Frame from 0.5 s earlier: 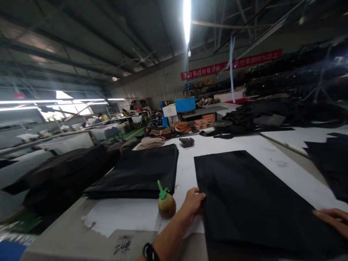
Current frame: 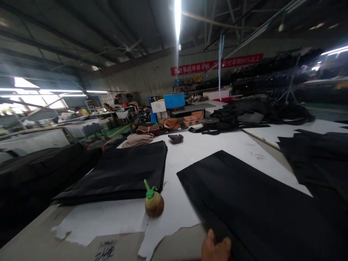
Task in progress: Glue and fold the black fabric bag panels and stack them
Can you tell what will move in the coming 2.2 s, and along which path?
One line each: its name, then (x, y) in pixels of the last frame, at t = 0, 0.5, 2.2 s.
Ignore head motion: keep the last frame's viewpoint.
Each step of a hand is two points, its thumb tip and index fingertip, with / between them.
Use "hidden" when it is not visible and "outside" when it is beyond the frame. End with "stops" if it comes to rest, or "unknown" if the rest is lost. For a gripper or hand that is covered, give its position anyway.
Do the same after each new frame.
black fabric bag panel: (250, 207) (270, 216) (132, 153)
left hand: (232, 237)/(228, 230) (204, 187)/(202, 183) (91, 142)/(95, 145)

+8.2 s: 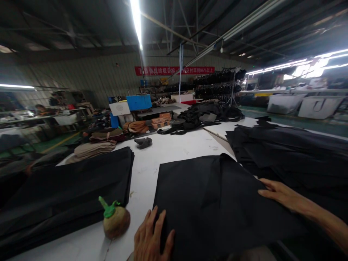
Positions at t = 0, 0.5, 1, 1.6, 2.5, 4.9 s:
black fabric bag panel: (217, 203) (193, 188) (192, 184) (191, 185) (190, 184) (187, 185)
glue bottle with green nozzle: (116, 220) (116, 220) (116, 220) (116, 220) (116, 220) (240, 250)
left hand: (165, 230)/(164, 213) (186, 222)/(187, 212) (169, 202)/(167, 194) (174, 211)/(172, 210) (153, 228)/(159, 224) (168, 216)/(170, 208)

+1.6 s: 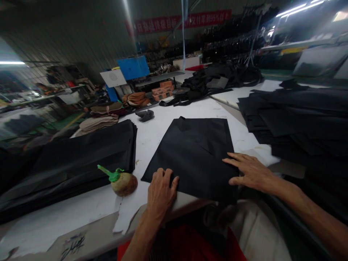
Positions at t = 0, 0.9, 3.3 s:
glue bottle with green nozzle: (124, 183) (124, 183) (239, 208)
left hand: (175, 177)/(173, 176) (154, 191)/(161, 188) (170, 181)/(172, 174)
right hand: (230, 178)/(223, 160) (241, 147)/(236, 141) (233, 213)/(232, 190)

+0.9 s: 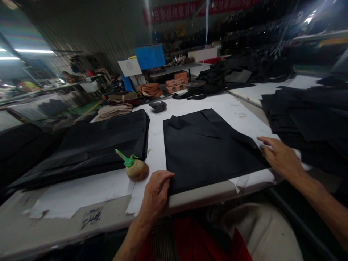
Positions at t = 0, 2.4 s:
glue bottle with green nozzle: (136, 170) (256, 212)
left hand: (166, 180)/(173, 178) (181, 173)/(183, 167)
right hand: (264, 148)/(257, 141) (251, 216)/(251, 192)

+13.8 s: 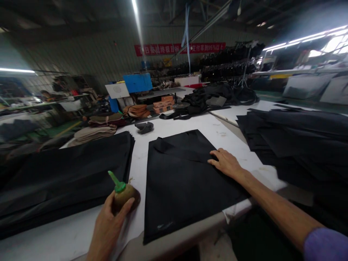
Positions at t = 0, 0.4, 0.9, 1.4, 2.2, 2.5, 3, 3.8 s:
left hand: (131, 196)/(121, 193) (132, 200)/(116, 189) (156, 219)/(160, 198) (162, 199)/(173, 191) (151, 223)/(159, 212) (137, 236)/(148, 223) (143, 237)/(158, 223) (145, 247)/(165, 230)
right hand: (210, 160)/(211, 156) (209, 159)/(211, 161) (180, 185)/(191, 196) (182, 200)/(176, 180) (181, 207)/(173, 207) (185, 215)/(175, 213) (189, 217)/(174, 217) (176, 226)/(176, 216)

